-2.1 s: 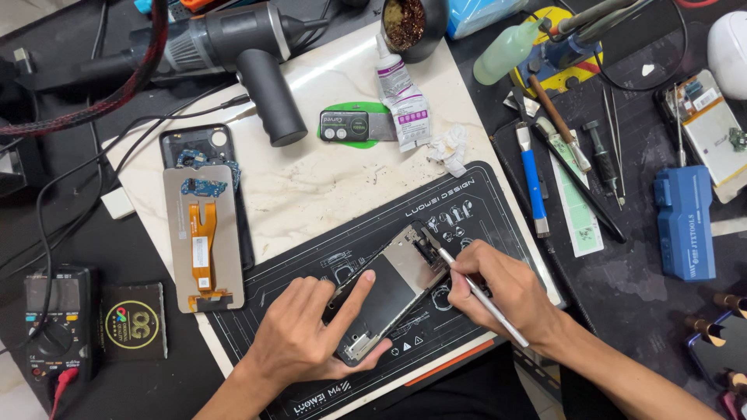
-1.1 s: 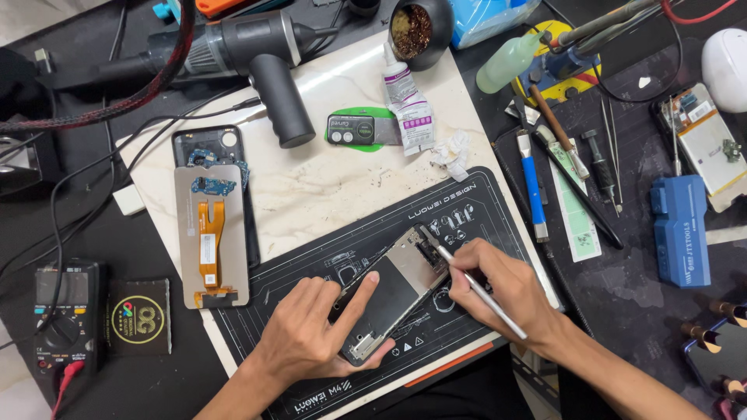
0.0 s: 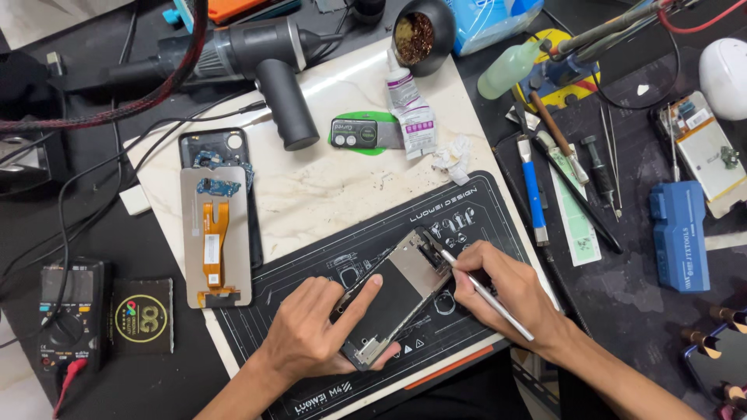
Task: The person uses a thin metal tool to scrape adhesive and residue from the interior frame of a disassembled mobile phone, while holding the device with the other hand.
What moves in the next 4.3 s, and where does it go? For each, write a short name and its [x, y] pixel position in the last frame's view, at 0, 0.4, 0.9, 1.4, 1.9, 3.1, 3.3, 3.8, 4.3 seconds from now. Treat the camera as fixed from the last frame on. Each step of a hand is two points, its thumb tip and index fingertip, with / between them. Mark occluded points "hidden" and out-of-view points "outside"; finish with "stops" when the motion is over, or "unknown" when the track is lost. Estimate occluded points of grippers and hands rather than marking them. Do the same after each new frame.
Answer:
black and silver phone frame: [391, 299] [393, 299] [393, 298] [393, 293] [393, 294] [369, 287] stops
silver metal scraper knife: [479, 287] [491, 275] [499, 280] [506, 297] [500, 306] [484, 264] [485, 261] [488, 258] [490, 255]
left hand: [395, 344]/[373, 274] [396, 347]/[371, 276] [394, 345]/[370, 275] [395, 338]/[371, 273] [397, 341]/[373, 275] [361, 336]/[356, 265] [361, 338]/[356, 264] [356, 334]/[355, 261] [352, 335]/[354, 260]
right hand: [454, 277]/[464, 267] [470, 267]/[475, 251] [474, 267]/[477, 255] [477, 279]/[484, 272] [471, 292]/[482, 283] [453, 264]/[459, 252] [455, 265]/[461, 253] [456, 263]/[465, 251] [458, 259]/[464, 249]

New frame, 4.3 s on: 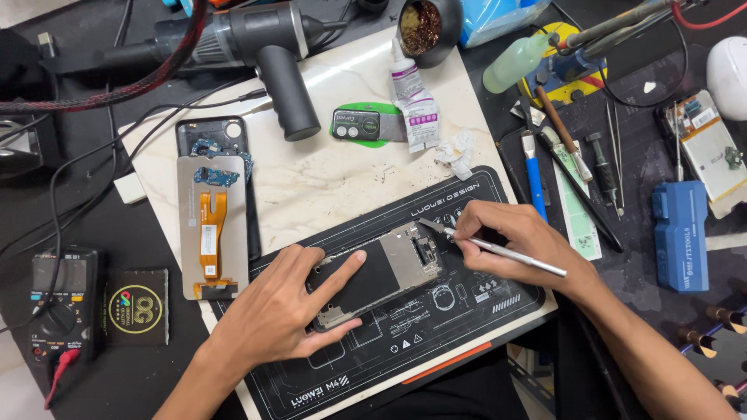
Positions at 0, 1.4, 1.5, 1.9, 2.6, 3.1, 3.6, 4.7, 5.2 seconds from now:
black and silver phone frame: [371, 275] [366, 242] [365, 248] [366, 251] [364, 254] [360, 257] [360, 255] stops
silver metal scraper knife: [493, 247] [505, 272] [505, 288] [501, 299] [474, 285] [450, 276] [453, 275] [460, 272] [507, 307]
left hand: [353, 325]/[357, 250] [369, 274]/[392, 239] [372, 275]/[398, 247] [365, 279]/[396, 248] [364, 277]/[382, 251] [351, 285]/[378, 252] [364, 279]/[380, 253] stops
right hand: [461, 250]/[467, 241] [469, 268]/[475, 258] [474, 285]/[477, 272] [469, 293]/[472, 279] [445, 284]/[449, 269] [419, 276]/[424, 259] [426, 277]/[429, 259] [430, 275]/[434, 259] [473, 292]/[479, 281]

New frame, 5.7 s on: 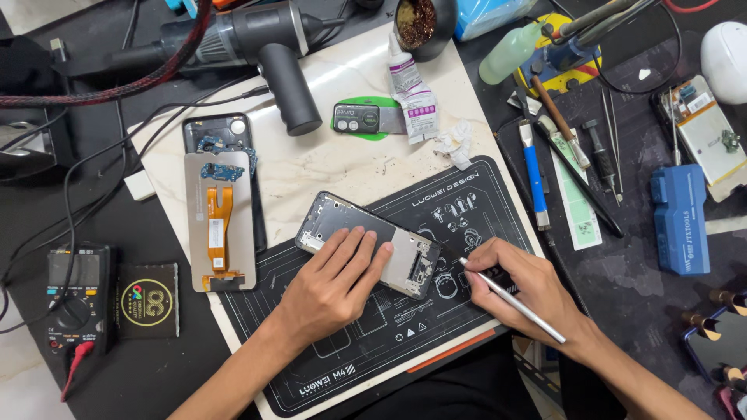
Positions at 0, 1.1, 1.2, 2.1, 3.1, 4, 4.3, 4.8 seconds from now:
silver metal scraper knife: [504, 294] [497, 281] [491, 275] [439, 245] [390, 223] [504, 295] [500, 296] [496, 293]
right hand: [468, 283]/[474, 270] [459, 276]/[461, 261] [458, 276]/[461, 260] [407, 247]/[409, 231] [365, 226]/[363, 210] [469, 291]/[472, 275] [467, 288]/[471, 273] [464, 288]/[468, 273]

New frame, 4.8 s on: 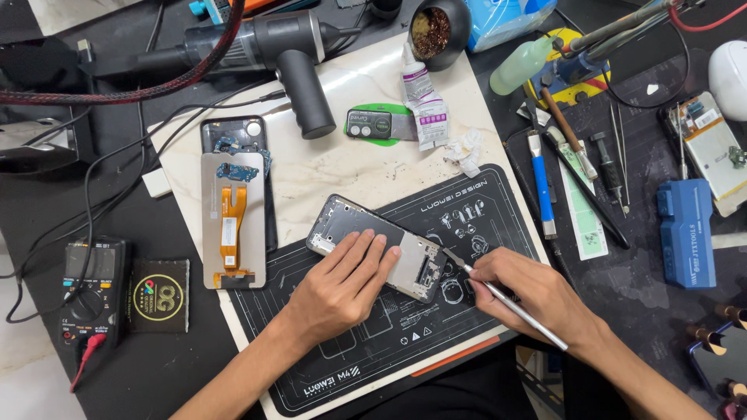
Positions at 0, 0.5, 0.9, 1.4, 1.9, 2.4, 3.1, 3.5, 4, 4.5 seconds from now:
black and silver phone frame: [377, 249] [373, 248] [369, 248] [369, 250] [371, 249] [371, 249] [406, 295] stops
silver metal scraper knife: [505, 299] [471, 281] [429, 257] [396, 236] [396, 228] [393, 227] [456, 271] [459, 276] [457, 273] [455, 266]
left hand: [374, 271]/[393, 244] [370, 272]/[388, 245] [369, 274]/[385, 246] [370, 273]/[385, 249] [370, 274]/[385, 250] [370, 275]/[385, 251] [390, 316]/[417, 291] [391, 313]/[413, 288] stops
right hand: [473, 293]/[477, 278] [441, 280]/[446, 265] [402, 258]/[405, 242] [366, 237]/[371, 223] [364, 228]/[366, 213] [362, 229]/[367, 215] [427, 266]/[431, 251] [428, 270]/[436, 258] [424, 264]/[430, 248] [424, 260]/[430, 246]

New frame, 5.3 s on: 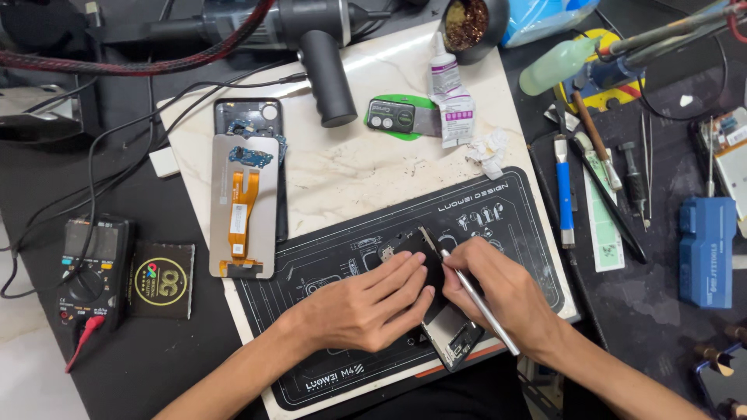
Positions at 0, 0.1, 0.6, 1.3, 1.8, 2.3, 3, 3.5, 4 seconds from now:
silver metal scraper knife: [470, 291] [472, 296] [470, 292] [466, 290] [475, 275] [484, 260] [481, 259] [480, 259] [509, 260]
right hand: [448, 283]/[456, 267] [447, 281]/[455, 267] [443, 275]/[453, 263] [440, 275]/[449, 261] [446, 267]/[452, 251] [455, 258]/[446, 243] [449, 258]/[445, 243] [453, 258]/[448, 245] [478, 239]/[472, 229]

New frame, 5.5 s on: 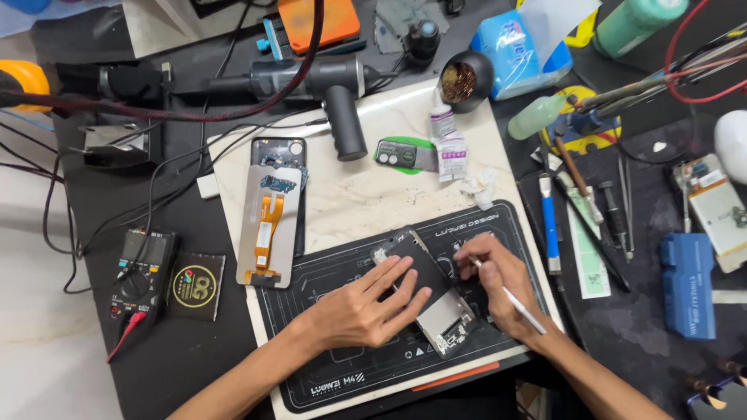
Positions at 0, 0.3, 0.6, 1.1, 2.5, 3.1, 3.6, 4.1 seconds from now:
black and silver phone frame: [423, 292] [383, 276] [394, 318] [393, 321] [366, 297] [344, 266] [357, 265] [356, 265]
silver metal scraper knife: [505, 292] [497, 285] [493, 286] [474, 295] [466, 272] [461, 287] [473, 308] [472, 303]
left hand: [399, 309]/[422, 287] [394, 289]/[413, 259] [382, 328]/[426, 330] [378, 328]/[423, 318] [364, 316]/[366, 282] [323, 308]/[315, 223] [356, 272]/[344, 222] [353, 267]/[344, 219]
right hand: [483, 257]/[463, 257] [471, 264]/[471, 249] [467, 275]/[470, 258] [446, 288]/[450, 281] [436, 270]/[438, 264] [430, 274]/[433, 273] [445, 292]/[452, 288] [443, 298]/[446, 285]

